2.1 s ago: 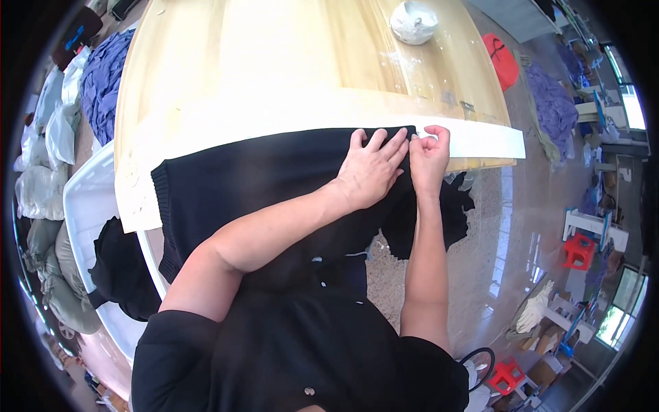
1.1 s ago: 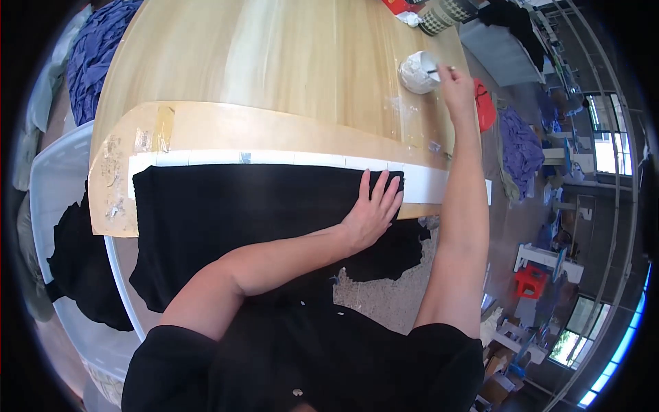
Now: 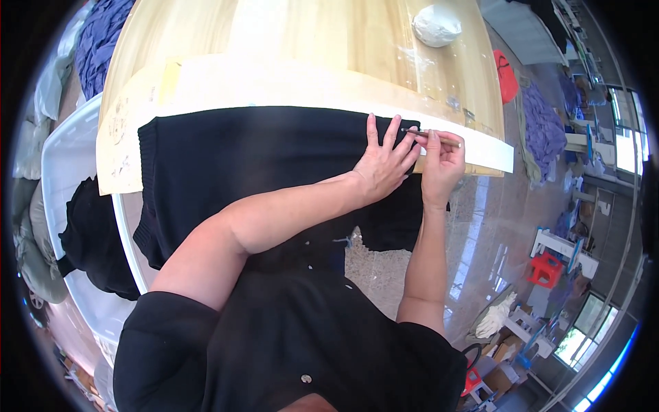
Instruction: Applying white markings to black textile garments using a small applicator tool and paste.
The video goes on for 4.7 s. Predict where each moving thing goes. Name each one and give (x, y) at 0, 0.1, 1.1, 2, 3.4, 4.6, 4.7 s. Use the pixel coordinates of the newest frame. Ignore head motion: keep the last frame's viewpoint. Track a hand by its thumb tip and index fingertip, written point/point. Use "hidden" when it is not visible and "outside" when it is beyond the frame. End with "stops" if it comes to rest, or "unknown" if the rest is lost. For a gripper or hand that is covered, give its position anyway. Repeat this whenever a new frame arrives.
black knit garment: (259, 156) (258, 155) (241, 169) (242, 152) outside (307, 19) (311, 21)
thin applicator stick: (430, 136) (435, 139) (263, 103) (231, 49) hidden hidden hidden
right hand: (436, 136)/(439, 134) (434, 135)/(437, 134) (264, 104)/(265, 99) (230, 89)/(220, 71) unknown

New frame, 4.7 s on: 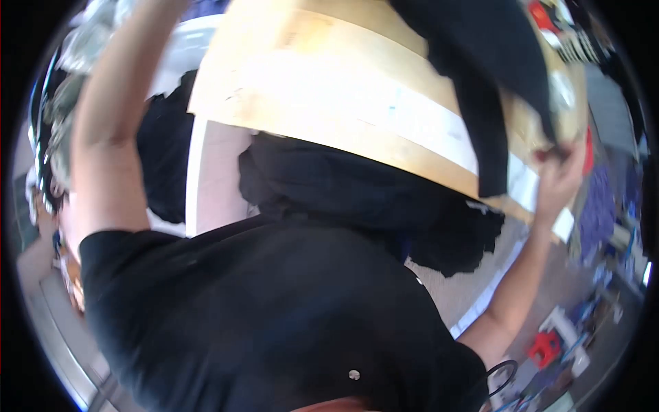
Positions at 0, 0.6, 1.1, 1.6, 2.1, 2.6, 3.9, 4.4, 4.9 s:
black knit garment: (479, 46) (418, 49) (420, 48) (415, 55) (428, 68) (417, 57) (418, 67) (412, 63) (427, 54)
thin applicator stick: hidden hidden (539, 172) (528, 163) (571, 189) (582, 111) (539, 198) (511, 164) (451, 110)
right hand: (563, 159)/(570, 145) (530, 190)/(533, 167) (524, 191)/(525, 174) (519, 187)/(515, 176) (556, 196)/(567, 179) (583, 108)/(582, 108) (538, 196)/(542, 196) (506, 160)/(515, 156) (438, 107)/(443, 102)

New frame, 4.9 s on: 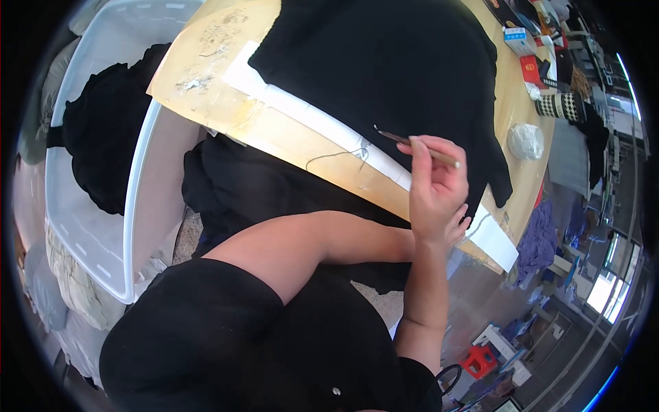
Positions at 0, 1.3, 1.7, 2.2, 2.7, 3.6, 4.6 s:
black knit garment: (391, 72) (421, 75) outside (101, 137) stops
black knit garment: hidden hidden (273, 191) (273, 199) (293, 215) (206, 270) (283, 271)
thin applicator stick: (419, 147) hidden hidden hidden hidden hidden (600, 304)
left hand: (445, 228)/(455, 216) (376, 33)/(386, 13) unknown
right hand: (406, 141)/(412, 137) (536, 163)/(553, 156) (447, 210)/(455, 184) (312, 199)/(313, 194) (378, 293)/(349, 259) (290, 314)/(258, 269) (259, 311)/(280, 292)

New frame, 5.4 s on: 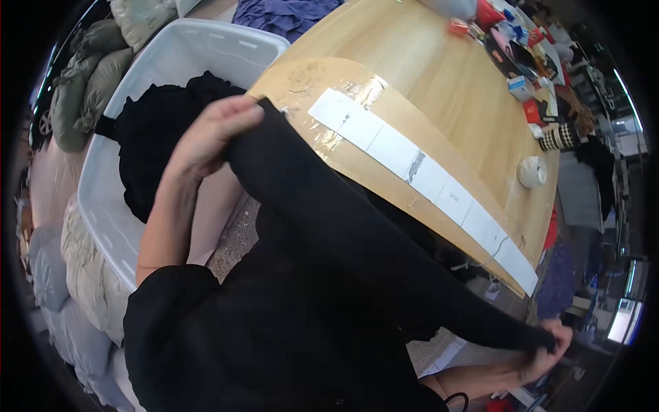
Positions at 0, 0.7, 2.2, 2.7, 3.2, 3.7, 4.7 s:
black knit garment: (355, 237) (375, 204) (367, 201) (371, 199) (374, 197) (362, 193) (346, 198)
thin applicator stick: hidden hidden (539, 172) (558, 201) (517, 243) (497, 220) (437, 154)
left hand: (257, 108)/(265, 110) (336, 119)/(331, 113) (464, 264)/(477, 243) unknown
right hand: (536, 332)/(546, 323) (494, 230)/(494, 234) (541, 168)/(540, 169) (565, 210)/(561, 209) (505, 250)/(508, 249) (485, 226)/(489, 223) (433, 158)/(438, 155)

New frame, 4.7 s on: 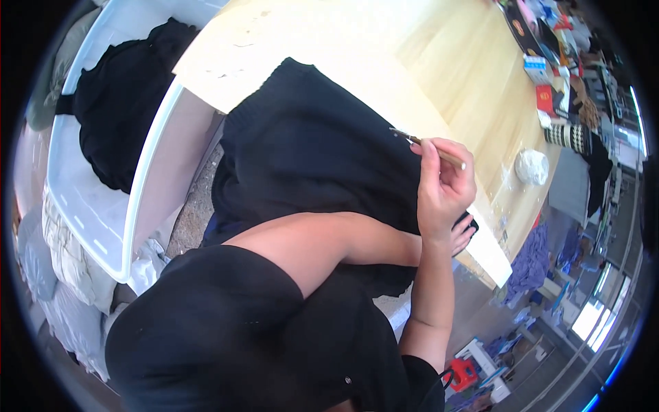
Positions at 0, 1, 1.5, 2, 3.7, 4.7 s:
black knit garment: (319, 154) (323, 177) (511, 137) (452, 175) (515, 109) (397, 90)
thin applicator stick: (428, 148) hidden hidden (481, 252) hidden (487, 223)
left hand: (454, 252)/(466, 237) (250, 162)/(232, 110) (353, 214)/(359, 221) (375, 234)/(365, 229) outside (434, 179)/(444, 172)
right hand: (423, 146)/(430, 143) (428, 194)/(436, 186) unknown

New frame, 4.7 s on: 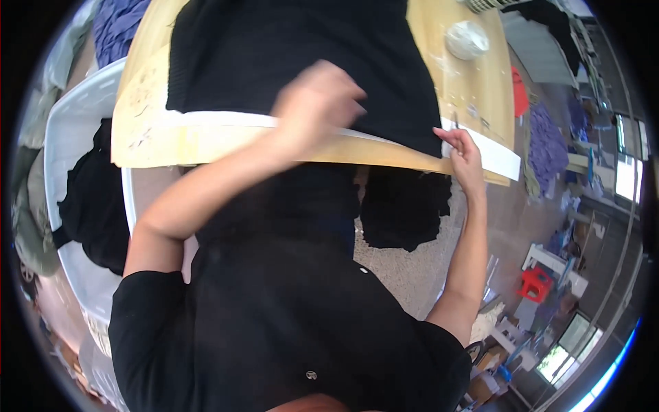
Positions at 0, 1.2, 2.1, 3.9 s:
black knit garment: (293, 57) (315, 50) (315, 69) (296, 37)
thin applicator stick: (456, 126) (502, 58) (489, 138) (277, 94)
left hand: (352, 110)/(356, 98) (423, 188)/(433, 160) (420, 183)/(439, 160) (438, 165)/(444, 148)
right hand: (453, 153)/(445, 136) (514, 59)/(507, 54) (509, 145)/(505, 144) (284, 88)/(284, 81)

